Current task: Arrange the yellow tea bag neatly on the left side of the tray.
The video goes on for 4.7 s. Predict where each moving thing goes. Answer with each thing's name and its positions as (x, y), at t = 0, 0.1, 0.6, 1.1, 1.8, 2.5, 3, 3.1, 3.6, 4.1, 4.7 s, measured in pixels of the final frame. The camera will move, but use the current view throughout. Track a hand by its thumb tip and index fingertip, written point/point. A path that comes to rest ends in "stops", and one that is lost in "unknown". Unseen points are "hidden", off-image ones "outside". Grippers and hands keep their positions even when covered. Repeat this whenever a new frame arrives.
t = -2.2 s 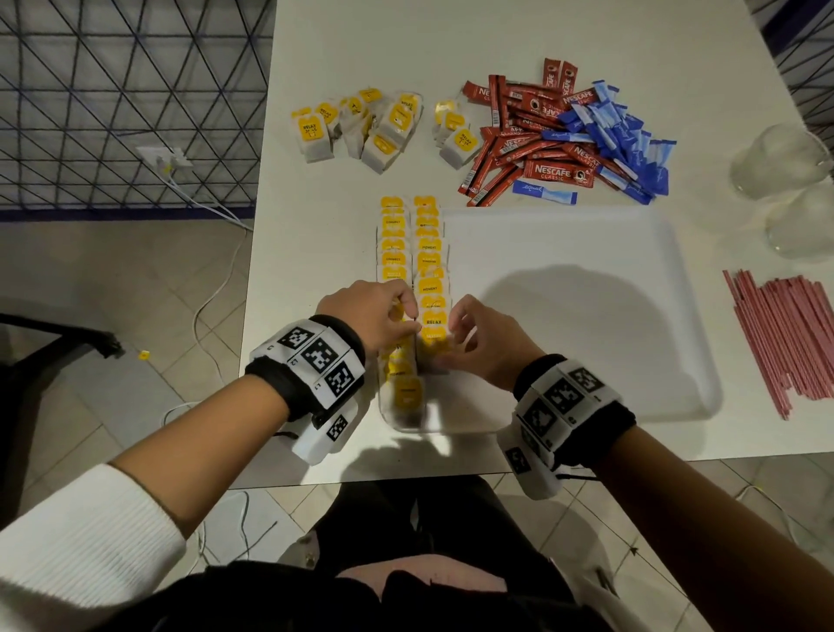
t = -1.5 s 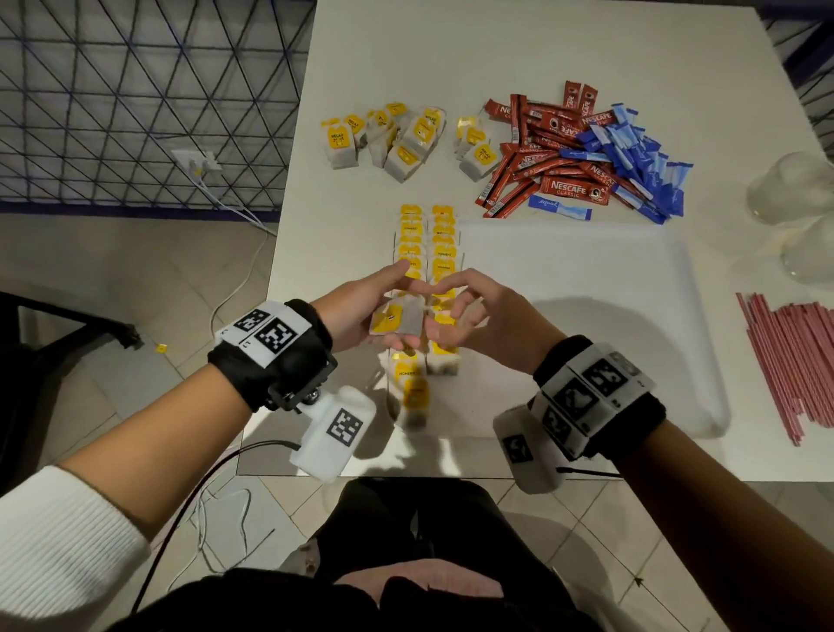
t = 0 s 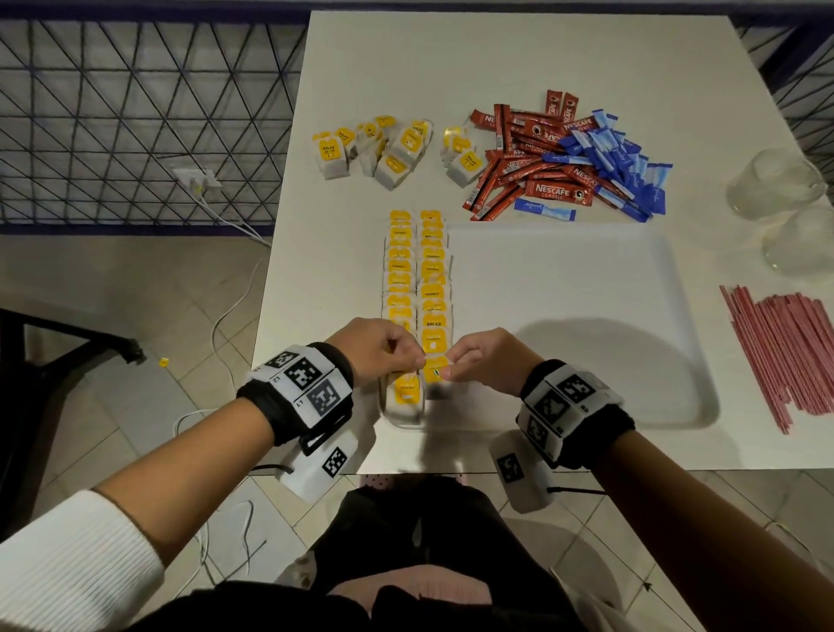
small bunch of yellow-tagged tea bags: (332, 154) (332, 154) (332, 154) (332, 154) (332, 154) (332, 154) (332, 154) (332, 154) (332, 154) (334, 159) (334, 188)
yellow-tagged tea bag: (412, 141) (412, 141) (412, 141) (412, 141) (412, 141) (412, 141) (412, 141) (412, 141) (412, 141) (412, 140) (408, 161)
left hand: (426, 360)/(423, 359) (424, 356)/(421, 354) (429, 348)/(437, 342) (426, 372)/(427, 371) (413, 357)/(422, 356) (440, 371)/(415, 348) (421, 288)/(404, 284) (408, 241)/(397, 241) (330, 169)/(309, 140) (334, 151)/(311, 125) (344, 192)/(322, 184)
right hand: (444, 375)/(445, 366) (443, 368)/(449, 365) (454, 377)/(452, 372) (446, 361)/(452, 361) (435, 370)/(435, 367) (431, 349)/(446, 343) (454, 272)/(472, 271) (460, 233)/(476, 231) (446, 163)/(455, 144) (404, 148)/(413, 123) (385, 167)/(408, 154)

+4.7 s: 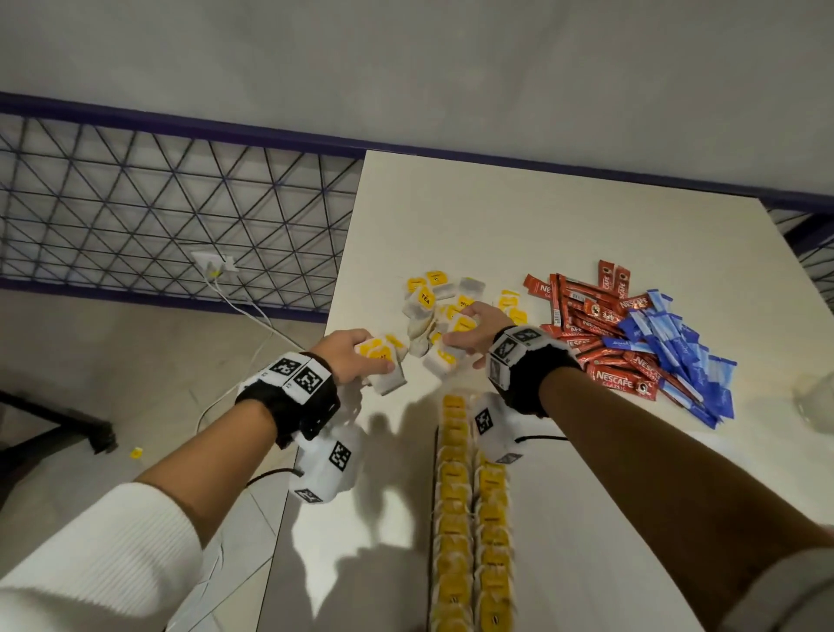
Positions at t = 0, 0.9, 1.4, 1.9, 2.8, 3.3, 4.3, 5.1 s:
small bunch of yellow-tagged tea bags: (382, 361) (403, 364) (461, 505) (454, 580) (420, 622) outside outside (440, 624)
yellow-tagged tea bag: (460, 328) (482, 393) (501, 528) (517, 605) outside outside outside outside
left hand: (392, 366)/(371, 360) (424, 329)/(430, 348) (507, 499)/(515, 505) (507, 579)/(495, 569) outside outside outside outside/(447, 609)
right hand: (437, 336)/(458, 315) (461, 396)/(474, 382) (486, 522)/(497, 469) (516, 579)/(528, 578) outside outside outside outside

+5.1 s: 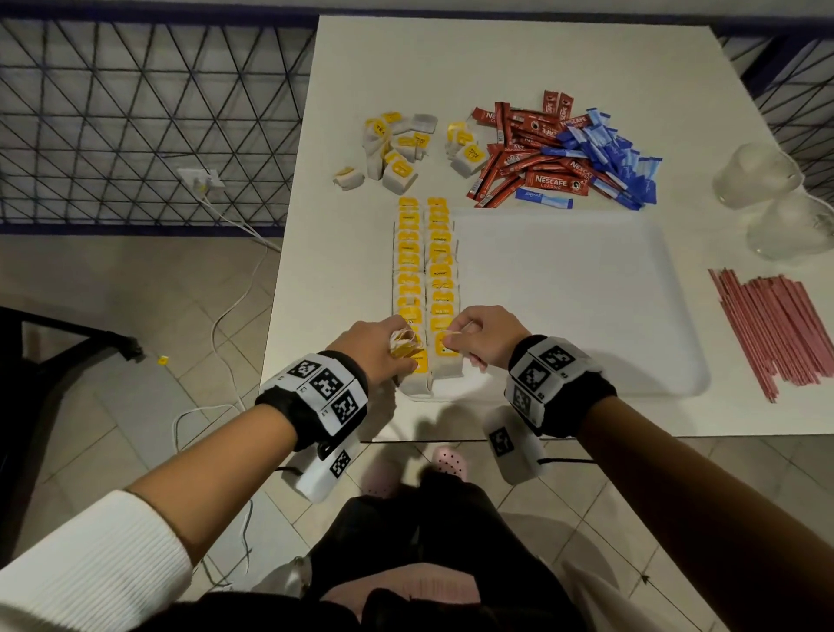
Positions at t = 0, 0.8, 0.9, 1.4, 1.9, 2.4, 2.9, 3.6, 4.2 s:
small bunch of yellow-tagged tea bags: (403, 343) (396, 336) (394, 336) (386, 321) (403, 322) (411, 346) (410, 336) (416, 370) (411, 354)
yellow-tagged tea bag: hidden hidden hidden hidden (432, 326) (457, 356) (451, 349) (452, 372) (445, 365)
left hand: (417, 363)/(408, 335) (407, 349)/(396, 338) (408, 349)/(396, 337) (416, 344)/(412, 341) (434, 337)/(452, 329) (446, 340)/(442, 360) (443, 334)/(436, 357) (442, 391)/(426, 400) (430, 380)/(406, 355)
right hand: (442, 338)/(450, 338) (444, 341)/(447, 334) (440, 339)/(453, 326) (437, 367)/(453, 357) (442, 312)/(445, 310) (456, 348)/(461, 347) (454, 338)/(459, 337) (453, 364)/(450, 352) (443, 358)/(458, 355)

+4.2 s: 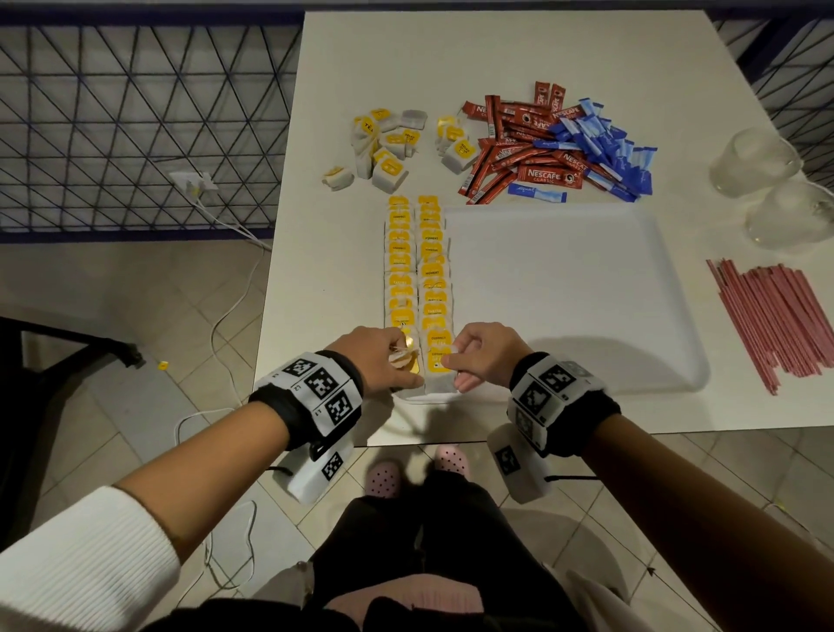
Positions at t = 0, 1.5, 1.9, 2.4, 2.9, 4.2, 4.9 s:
small bunch of yellow-tagged tea bags: (404, 356) (401, 255) (416, 260) (406, 205) (399, 190) hidden hidden
yellow-tagged tea bag: hidden (436, 270) (463, 241) (470, 216) (455, 209) (457, 201) (457, 201)
left hand: (424, 381)/(399, 357) (425, 256)/(441, 268) (442, 256)/(452, 267) (421, 199)/(439, 207) (413, 191)/(427, 198) (455, 225)/(451, 233) (437, 209)/(437, 206)
right hand: (437, 359)/(451, 356) (430, 264)/(443, 256) (460, 238)/(473, 234) (467, 213)/(478, 207) (450, 207)/(465, 204) (467, 208)/(467, 207) (455, 210)/(473, 203)

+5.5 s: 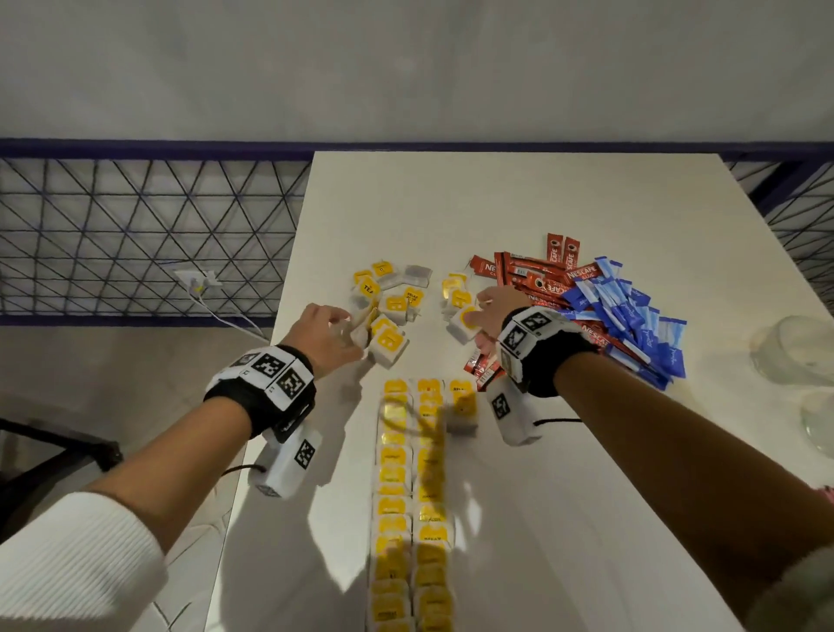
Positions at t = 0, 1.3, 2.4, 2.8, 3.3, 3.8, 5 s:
yellow-tagged tea bag: (465, 322) (435, 324) (470, 424) (469, 424) (466, 423) hidden (465, 408)
handful of yellow-tagged tea bags: (387, 341) (355, 297) (403, 403) (388, 398) (396, 399) (440, 414) (409, 412)
left hand: (361, 351)/(345, 316) (377, 308)/(368, 296) (444, 391)/(437, 406) (419, 390)/(416, 402) (428, 396)/(424, 402) (469, 424)/(456, 425) (436, 393)/(438, 411)
right hand: (463, 316)/(474, 302) (428, 320)/(437, 314) (471, 425)/(490, 438) (464, 424)/(483, 432) (466, 420)/(483, 422) (475, 428)/(487, 447) (472, 406)/(486, 414)

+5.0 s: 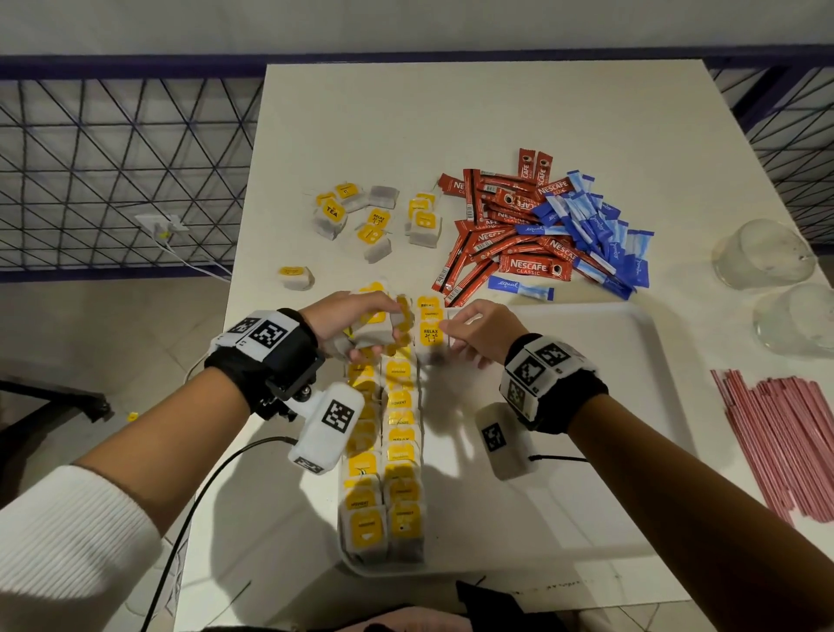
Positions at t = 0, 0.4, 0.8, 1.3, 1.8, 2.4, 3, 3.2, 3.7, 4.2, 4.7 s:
handful of yellow-tagged tea bags: (373, 323) (393, 315) (398, 326) (375, 343) (357, 348) (376, 342) (408, 345) (412, 363) (389, 339) stops
yellow-tagged tea bag: hidden (410, 320) (439, 315) (449, 346) (434, 354) (434, 355) (433, 345) (433, 342) (433, 342) (433, 342) hidden
yellow-tagged tea bag: hidden hidden hidden hidden hidden hidden (446, 341) (451, 367) (432, 368) (436, 367) (432, 375)
left hand: (400, 305)/(402, 321) (421, 292)/(430, 312) (435, 298)/(435, 326) (406, 332)/(405, 350) (383, 338)/(386, 358) (397, 341)/(395, 362) (449, 347)/(425, 363) (451, 375)/(426, 394) (416, 347)/(395, 355) (408, 345)/(388, 348) (409, 276)/(428, 344)
right hand: (438, 320)/(452, 326) (403, 307)/(422, 306) (429, 319)/(442, 322) (444, 344)/(467, 359) (424, 351)/(444, 350) (427, 339)/(457, 337) (437, 326)/(450, 333) (445, 354)/(456, 362) (427, 357)/(435, 362) (431, 356)/(440, 351) (402, 341)/(424, 334)

